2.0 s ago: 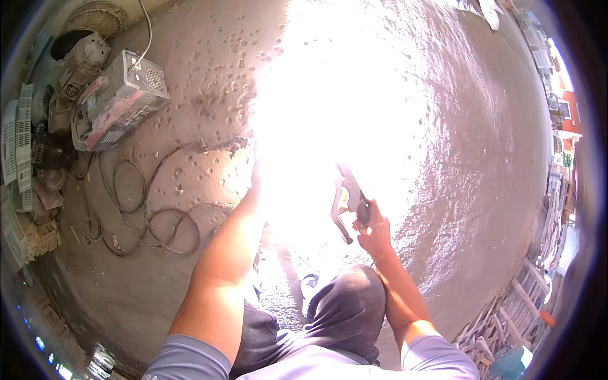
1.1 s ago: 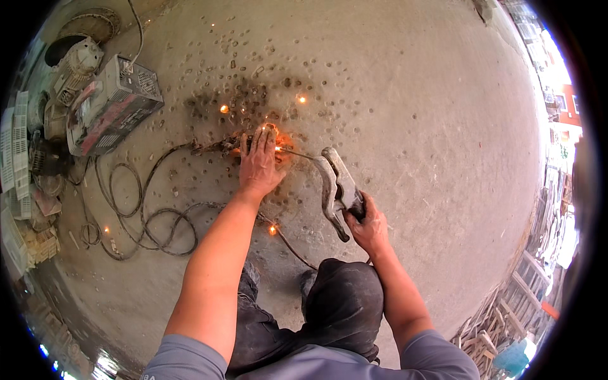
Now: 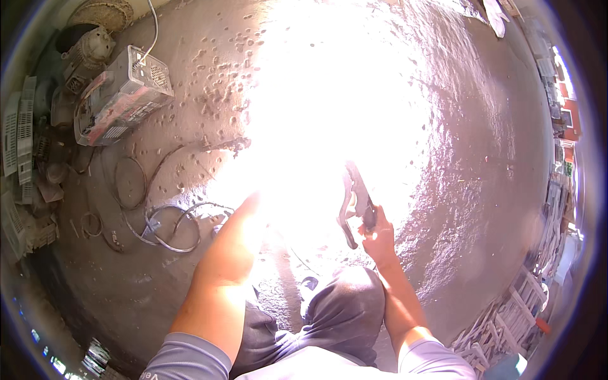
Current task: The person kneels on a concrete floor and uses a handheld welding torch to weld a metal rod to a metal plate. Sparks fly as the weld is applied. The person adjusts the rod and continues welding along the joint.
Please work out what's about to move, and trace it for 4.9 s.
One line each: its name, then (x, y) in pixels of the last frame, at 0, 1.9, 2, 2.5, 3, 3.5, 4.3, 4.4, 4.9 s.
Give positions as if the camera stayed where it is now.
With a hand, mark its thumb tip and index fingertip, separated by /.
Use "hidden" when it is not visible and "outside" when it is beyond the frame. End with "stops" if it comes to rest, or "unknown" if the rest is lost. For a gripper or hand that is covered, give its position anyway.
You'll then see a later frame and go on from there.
welding electrode holder with rod: (357, 199) (349, 196) (349, 195) (363, 195) (353, 198) (353, 198) (370, 198) (367, 200) (356, 200)
left hand: (297, 169)/(286, 140) (301, 181)/(294, 138) (303, 180)/(294, 137) (301, 176)/(291, 133) (300, 176)/(287, 134) (305, 182)/(298, 139) (307, 177)/(291, 140) (307, 174)/(290, 136) (302, 171)/(287, 133)
right hand: (364, 225)/(367, 209) (352, 218)/(364, 199) (353, 218)/(364, 199) (362, 219)/(374, 201) (356, 221)/(368, 201) (357, 221)/(368, 200) (367, 222)/(382, 204) (365, 223)/(380, 205) (361, 224)/(372, 204)

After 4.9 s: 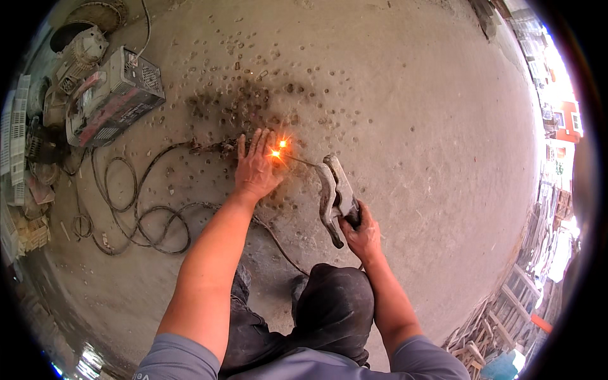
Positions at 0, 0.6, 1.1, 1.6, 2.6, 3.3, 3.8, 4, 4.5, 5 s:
left hand: (285, 168)/(270, 131) (288, 179)/(279, 136) (289, 180)/(283, 137) (292, 177)/(282, 137) (285, 171)/(273, 132) (291, 179)/(286, 138) stops

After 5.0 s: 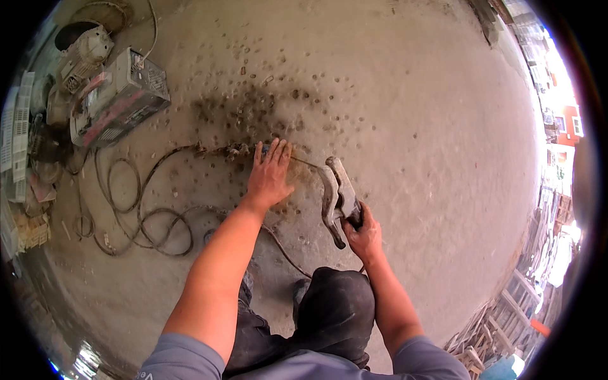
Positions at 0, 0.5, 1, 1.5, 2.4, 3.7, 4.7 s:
left hand: (291, 185)/(288, 143) (287, 177)/(277, 136) (292, 183)/(287, 142) (292, 182)/(283, 141) (291, 182)/(283, 140) (290, 176)/(277, 136) (294, 184)/(288, 141)

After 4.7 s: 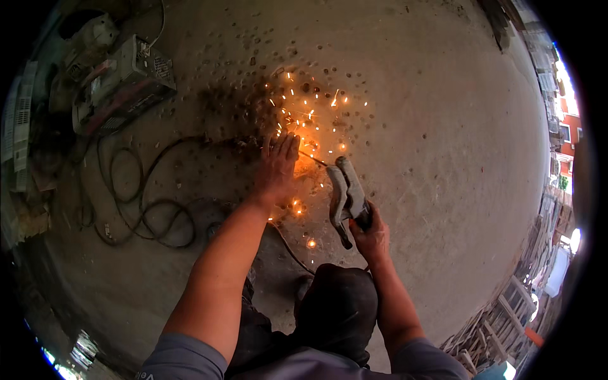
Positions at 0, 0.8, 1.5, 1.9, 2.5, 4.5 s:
left hand: (301, 179)/(296, 136) (295, 169)/(284, 131) (301, 182)/(299, 138) (305, 177)/(297, 141) (301, 164)/(283, 129) (300, 162)/(298, 139)

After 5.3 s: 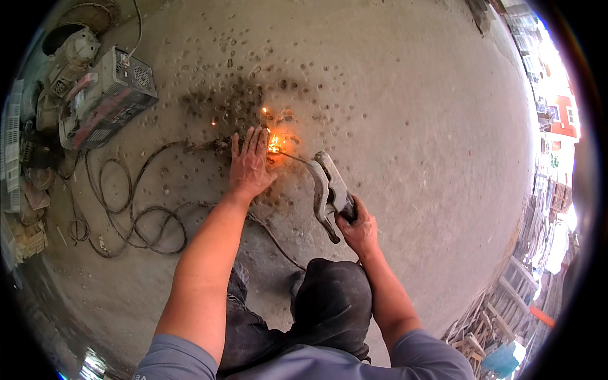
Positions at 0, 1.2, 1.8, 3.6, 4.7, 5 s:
welding electrode holder with rod: (332, 192) (326, 193) (343, 191) (327, 193) (353, 185) (335, 191)
left hand: (277, 170)/(262, 129) (283, 174)/(275, 133) (282, 168)/(264, 130) (286, 178)/(279, 135) (281, 172)/(268, 132) (279, 169)/(263, 129)

